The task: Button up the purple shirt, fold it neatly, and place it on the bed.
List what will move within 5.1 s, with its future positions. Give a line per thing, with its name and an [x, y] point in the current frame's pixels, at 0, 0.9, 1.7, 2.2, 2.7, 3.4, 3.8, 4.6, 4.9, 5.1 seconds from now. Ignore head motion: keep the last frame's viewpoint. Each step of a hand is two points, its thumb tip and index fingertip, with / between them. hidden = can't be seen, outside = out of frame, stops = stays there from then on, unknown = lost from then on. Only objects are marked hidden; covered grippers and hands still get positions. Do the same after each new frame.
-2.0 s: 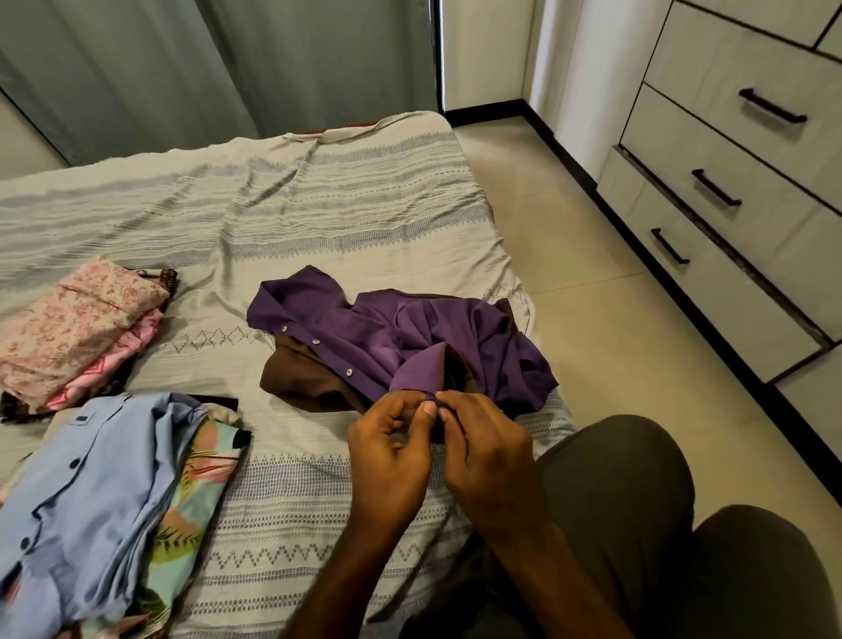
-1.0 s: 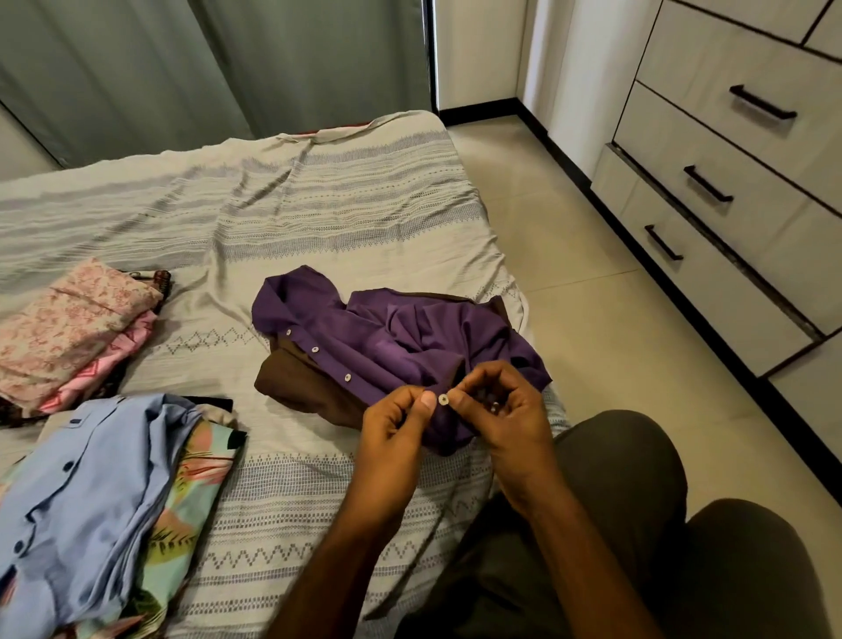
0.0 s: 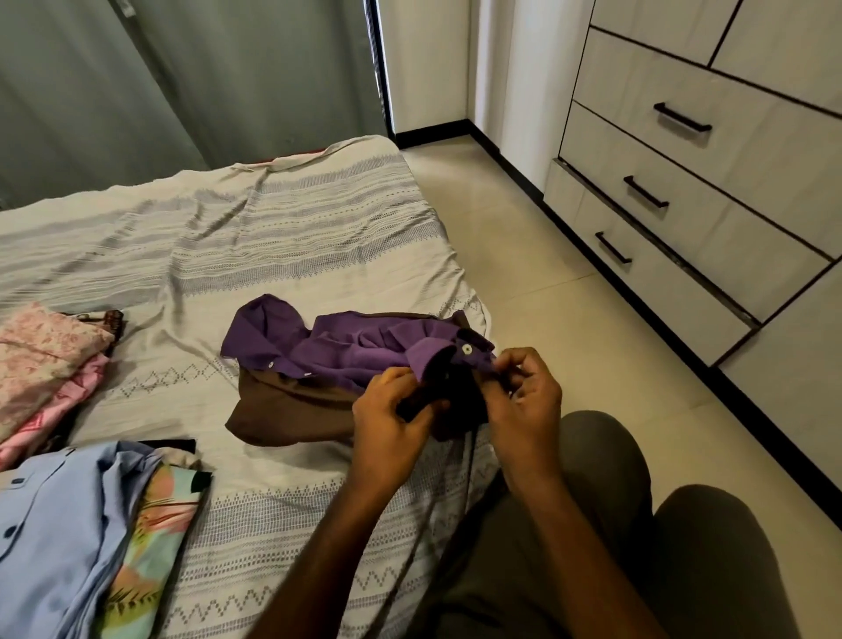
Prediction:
purple button-up shirt: [362, 362] [377, 354] [368, 299] [383, 325] [392, 346] [396, 356] [393, 356] [393, 356] [394, 361] [395, 366]
left hand: [446, 395]/[438, 378] [376, 286]/[371, 294] [226, 159]/[214, 158] [415, 368]/[394, 372] [420, 412]/[414, 407] [433, 436]/[427, 437] [445, 425]/[442, 428] [433, 410]/[437, 407] [435, 416]/[438, 407] [433, 417]/[439, 413]
right hand: [475, 370]/[489, 363] [491, 330]/[494, 339] [408, 220]/[402, 198] [408, 348]/[418, 339] [448, 412]/[416, 395] [450, 428]/[446, 427] [447, 441]/[445, 433] [450, 414]/[439, 409] stops

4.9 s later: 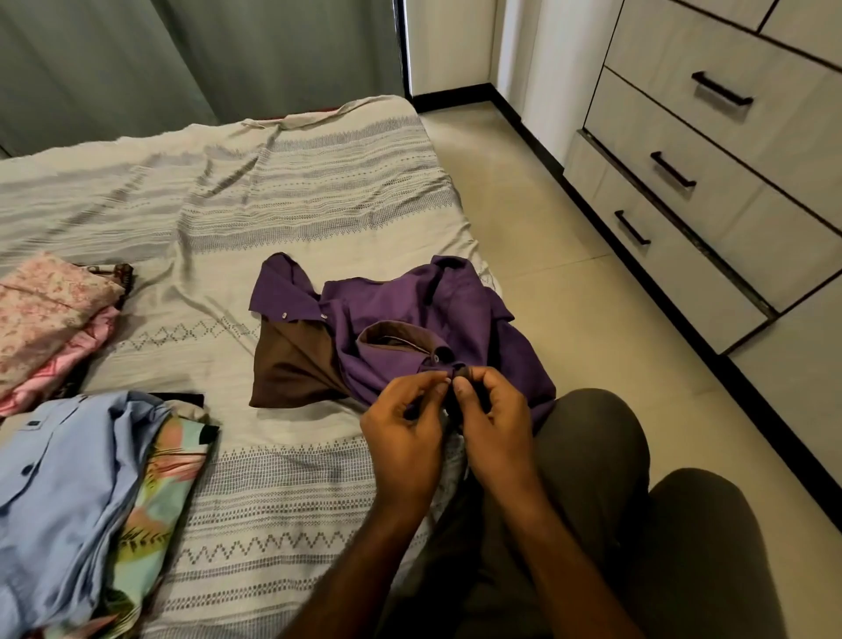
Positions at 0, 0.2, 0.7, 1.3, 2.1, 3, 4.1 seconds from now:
purple button-up shirt: [401, 329] [402, 334] [400, 329] [393, 334] [408, 360] [422, 325] [449, 326]
left hand: [440, 386]/[444, 377] [438, 387]/[444, 383] [437, 380]/[445, 375] [432, 375]/[441, 375] [418, 266]/[423, 237] [462, 358]/[465, 369] [434, 305]/[443, 314]
right hand: [458, 378]/[449, 377] [454, 382]/[449, 381] [453, 375]/[450, 370] [445, 378]/[445, 367] [432, 272]/[435, 259] [484, 363]/[476, 352] [461, 372]/[466, 373]

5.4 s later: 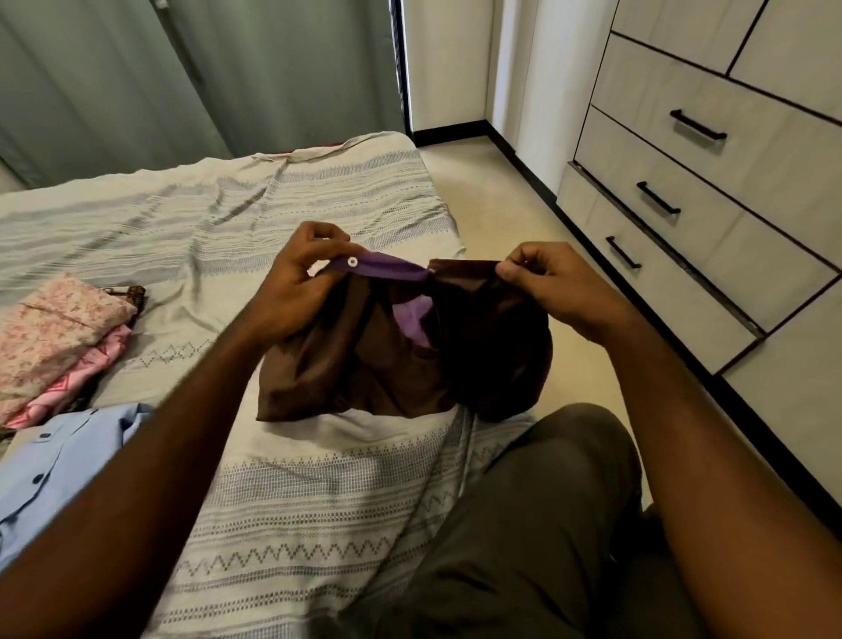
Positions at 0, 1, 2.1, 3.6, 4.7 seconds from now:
left hand: [342, 271]/[363, 255] [421, 392]/[420, 372] [435, 392]/[426, 380] [448, 400]/[458, 381] [419, 389]/[407, 410]
right hand: [497, 266]/[498, 281] [444, 373]/[442, 378] [450, 383]/[447, 381] [468, 394]/[457, 379] [444, 409]/[465, 389]

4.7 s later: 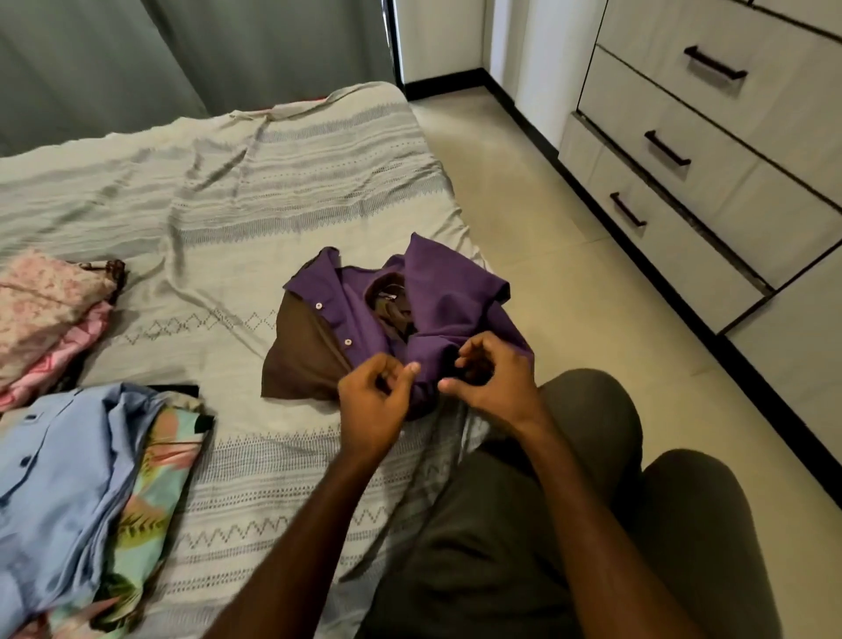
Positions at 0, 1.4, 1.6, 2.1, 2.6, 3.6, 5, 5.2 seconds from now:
purple button-up shirt: [401, 323] [385, 279] [375, 173] [397, 292] [402, 306] [406, 316] [404, 313] [402, 310]
left hand: [412, 364]/[400, 386] [268, 174]/[266, 171] [228, 95]/[219, 73] [395, 395]/[387, 389] [391, 396]/[393, 415] [400, 405]/[398, 407] [404, 399]/[409, 399] [398, 399]/[411, 404]
right hand: [439, 384]/[461, 361] [467, 194]/[465, 194] [471, 35]/[468, 24] [414, 391]/[422, 376] [422, 391]/[424, 385] [406, 408]/[406, 424] [412, 399]/[410, 394] [409, 400]/[408, 394]

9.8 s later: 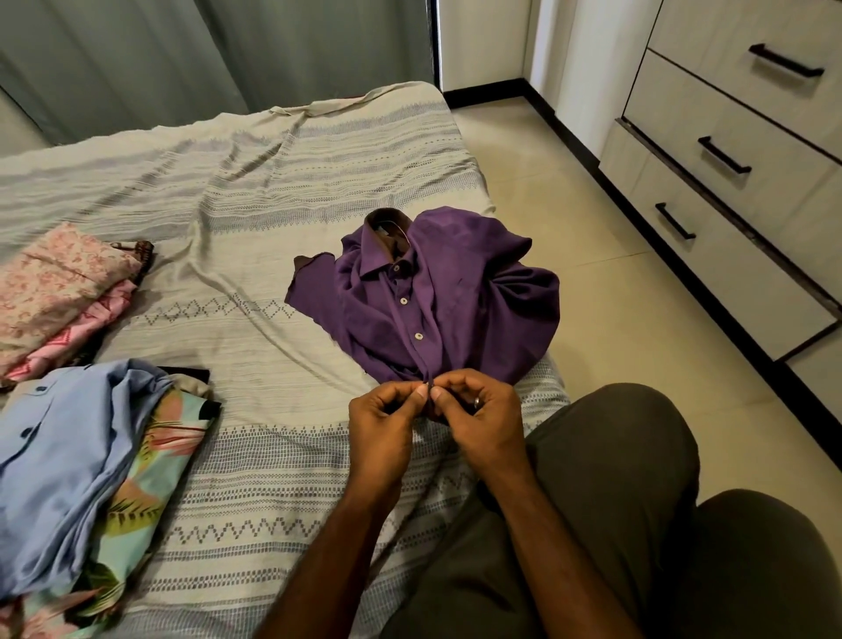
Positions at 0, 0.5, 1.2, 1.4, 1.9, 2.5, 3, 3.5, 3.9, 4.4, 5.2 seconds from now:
purple button-up shirt: [429, 298] [428, 300] [429, 298] [429, 296] [429, 294] [430, 302] [419, 317] [415, 316] [414, 319] [418, 311] [419, 309]
left hand: [424, 389]/[434, 388] [422, 386]/[439, 395] [424, 384]/[433, 390] [421, 379]/[432, 373] [431, 380]/[413, 356] [379, 371]/[368, 372] [338, 402]/[345, 397] [370, 397]/[369, 399] [404, 403]/[407, 399] [430, 400]/[428, 389] [425, 399]/[423, 386]
right hand: [435, 389]/[434, 385] [431, 390]/[434, 394] [432, 388]/[432, 386] [427, 394]/[437, 385] [450, 370]/[447, 380] [487, 366]/[494, 354] [423, 426]/[433, 416] [427, 432]/[426, 439] [431, 413]/[426, 416] [444, 396]/[432, 401] [436, 402]/[432, 392]

